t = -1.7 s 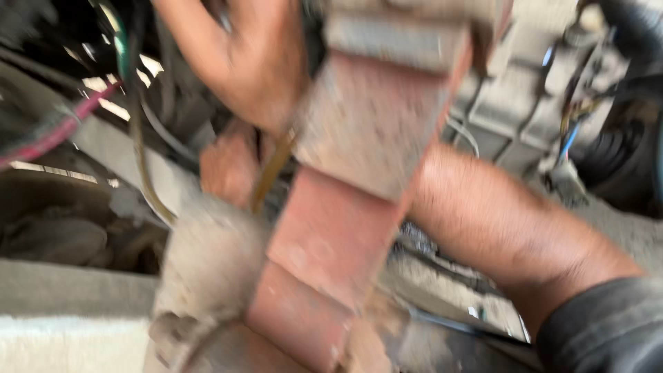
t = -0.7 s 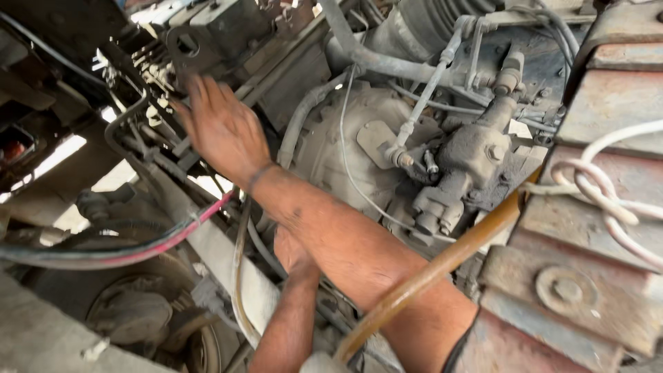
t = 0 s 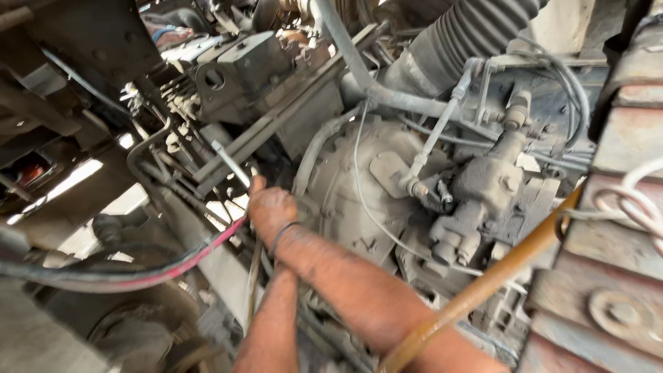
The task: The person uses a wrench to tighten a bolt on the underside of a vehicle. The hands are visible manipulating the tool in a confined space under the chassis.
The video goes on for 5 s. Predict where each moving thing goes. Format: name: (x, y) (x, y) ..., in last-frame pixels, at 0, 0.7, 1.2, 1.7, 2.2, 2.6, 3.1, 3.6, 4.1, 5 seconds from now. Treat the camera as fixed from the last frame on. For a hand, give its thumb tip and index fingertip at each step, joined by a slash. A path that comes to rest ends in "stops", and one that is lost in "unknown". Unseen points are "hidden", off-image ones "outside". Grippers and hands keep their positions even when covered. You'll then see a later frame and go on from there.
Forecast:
long L-shaped socket wrench: (245, 178) (251, 190) (257, 217) (265, 221) (279, 214) (334, 232) (394, 275) (397, 299) (405, 322) (383, 278)
left hand: (307, 216)/(296, 216) (301, 215)/(286, 216) (290, 226)/(272, 229) (290, 228)/(280, 227) (302, 229)/(302, 236) (354, 259)/(349, 258) (385, 292)/(378, 291) (386, 311)/(380, 306) (381, 312)/(375, 312) (381, 284)/(322, 220)
right hand: (262, 198)/(266, 191) (272, 213)/(276, 206) (326, 269)/(337, 259) (376, 277)/(388, 278) (385, 280)/(392, 278) (383, 278)/(392, 278) (384, 287)/(391, 281) (380, 288)/(391, 273) (378, 292)/(389, 274) (388, 260)/(391, 221)

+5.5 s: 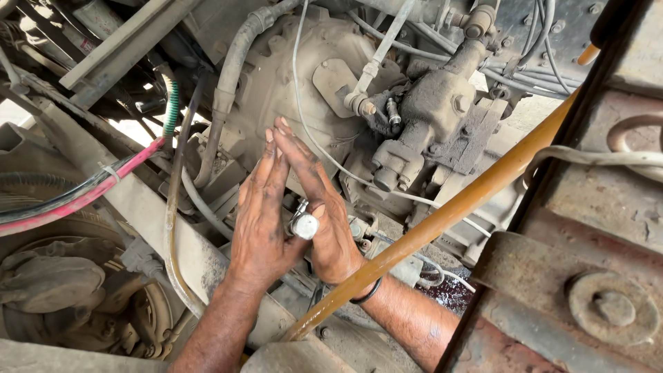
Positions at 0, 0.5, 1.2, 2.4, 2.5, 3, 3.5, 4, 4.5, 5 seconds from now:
long L-shaped socket wrench: (302, 223) (307, 215) (307, 178) (154, 93) (154, 90) (191, 138) (189, 143) (268, 125) (359, 222) (301, 219)
left hand: (318, 217)/(279, 153) (312, 221)/(292, 183) (302, 212)/(290, 211) (259, 189)/(240, 187) (255, 184)/(238, 183) (232, 159)/(212, 162) (221, 149)/(227, 161) (282, 164)/(268, 155) (326, 229)/(331, 219) (288, 216)/(296, 202)
right hand: (325, 206)/(283, 136) (286, 243)/(278, 171) (249, 128)/(241, 150) (149, 105)/(168, 86) (152, 105)/(171, 91) (240, 188)/(249, 164) (319, 199)/(330, 200) (321, 194)/(330, 192) (319, 192)/(336, 185) (322, 192)/(333, 191)

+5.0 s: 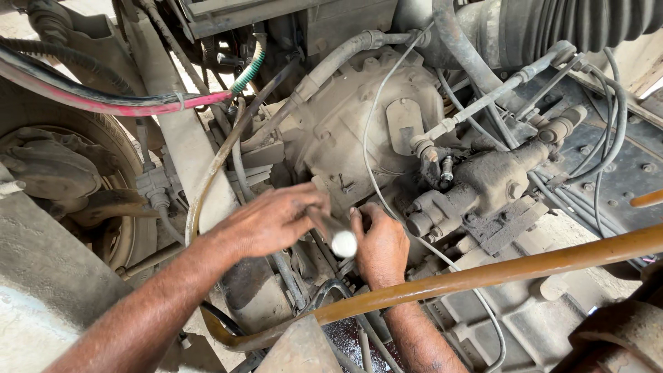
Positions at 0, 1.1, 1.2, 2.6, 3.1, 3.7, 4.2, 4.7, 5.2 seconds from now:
long L-shaped socket wrench: (327, 228) (382, 265) (368, 238) (305, 35) (256, 49) (249, 47) (268, 120) (261, 124) (276, 123)
left hand: (318, 220)/(329, 211) (340, 253)/(351, 245) (340, 246)/(351, 235) (308, 184)/(289, 186) (269, 170)/(258, 172) (281, 247)/(267, 248) (279, 253)/(262, 258) (287, 150)/(260, 148) (296, 149)/(291, 154)
right hand: (353, 212)/(360, 216) (355, 210)/(361, 215) (354, 211)/(360, 217) (282, 8)/outside (245, 58)/(281, 22) (238, 71)/(268, 36) (335, 208)/(346, 210) (357, 198)/(364, 206) (356, 198)/(363, 209)

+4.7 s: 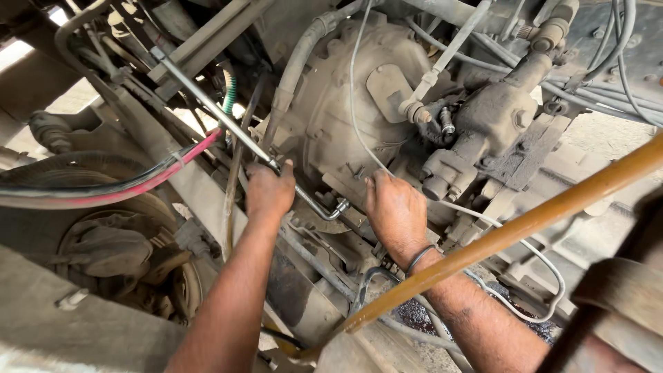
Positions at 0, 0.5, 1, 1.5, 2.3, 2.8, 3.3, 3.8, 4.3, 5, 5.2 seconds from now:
long L-shaped socket wrench: (254, 147) (264, 144) (306, 141) (332, 140) (411, 261) (378, 214) (379, 214) (390, 191) (173, 43) (216, 100) (223, 121)
left hand: (288, 160)/(264, 167) (294, 157)/(291, 163) (327, 172)/(323, 174) (337, 179)/(320, 166) (367, 248)/(374, 235) (359, 224)/(351, 213) (350, 234)/(348, 203) (350, 228)/(321, 228) (309, 210)/(301, 218) (311, 221)/(301, 240) (304, 218)/(303, 234)
right hand: (367, 182)/(377, 186) (366, 183)/(376, 190) (363, 182)/(374, 188) (361, 182)/(375, 190) (361, 184)/(377, 195) (361, 179)/(373, 187) (367, 205)/(361, 164) (357, 144)/(354, 126) (138, 28)/outside (220, 113)/(231, 72) (230, 141)/(237, 95)

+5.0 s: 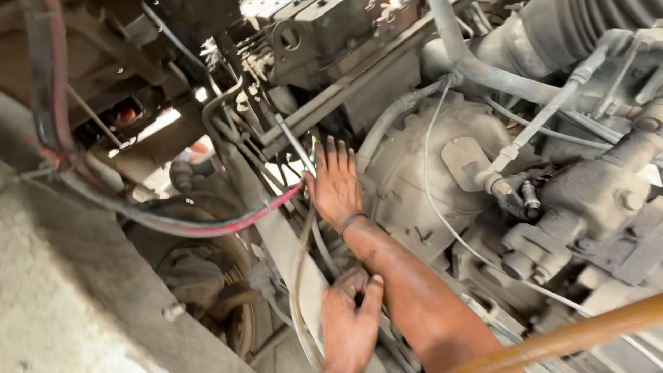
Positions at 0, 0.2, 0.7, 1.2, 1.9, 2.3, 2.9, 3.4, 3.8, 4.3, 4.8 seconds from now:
long L-shaped socket wrench: (307, 162) (309, 179) (328, 208) (318, 204) (344, 200) (432, 255) (447, 320) (436, 300) (434, 297) (319, 165) (302, 174)
left hand: (377, 282)/(364, 300) (369, 277)/(367, 294) (371, 275)/(364, 288) (350, 223)/(336, 228) (367, 224)/(361, 226) (419, 278)/(422, 271) (419, 317)/(427, 306) (412, 305)/(406, 282) (400, 313)/(388, 275) (380, 283)/(369, 284) (364, 276)/(359, 283)
right hand: (306, 172)/(321, 140) (311, 196)/(323, 158) (419, 276)/(428, 275) (430, 259)/(436, 262) (425, 252)/(437, 255) (429, 250)/(439, 255) (431, 249)/(438, 261) (427, 254)/(441, 262) (403, 271)/(408, 248) (301, 164)/(325, 140) (299, 186)/(316, 149)

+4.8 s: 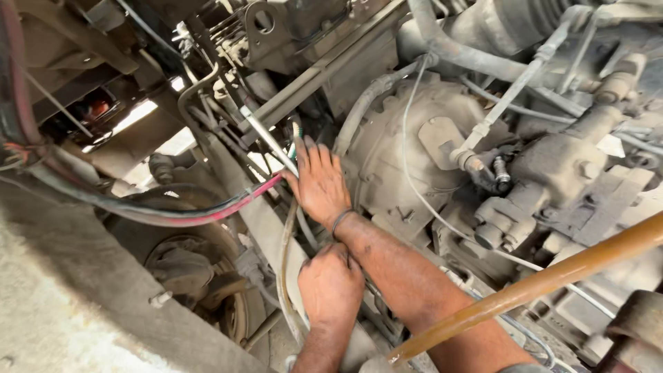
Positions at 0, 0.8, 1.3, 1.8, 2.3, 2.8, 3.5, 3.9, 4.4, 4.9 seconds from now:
long L-shaped socket wrench: (284, 159) (308, 192) (305, 193) (327, 174) (435, 221) (418, 204) (461, 306) (438, 267) (424, 254) (340, 153)
left hand: (349, 254)/(345, 261) (356, 250)/(345, 249) (343, 217)/(328, 218) (351, 214)/(342, 204) (409, 242)/(401, 234) (404, 235)/(387, 218) (417, 290)/(423, 283) (404, 274)/(406, 264) (398, 275)/(388, 247) (378, 258)/(368, 254)
right hand: (282, 172)/(298, 134) (369, 232)/(381, 223) (419, 248)/(427, 247) (417, 249)/(431, 244) (417, 250)/(430, 245) (415, 248)/(428, 245) (414, 247)/(430, 248) (414, 249)/(429, 249) (408, 258)/(412, 224) (316, 145)/(337, 106)

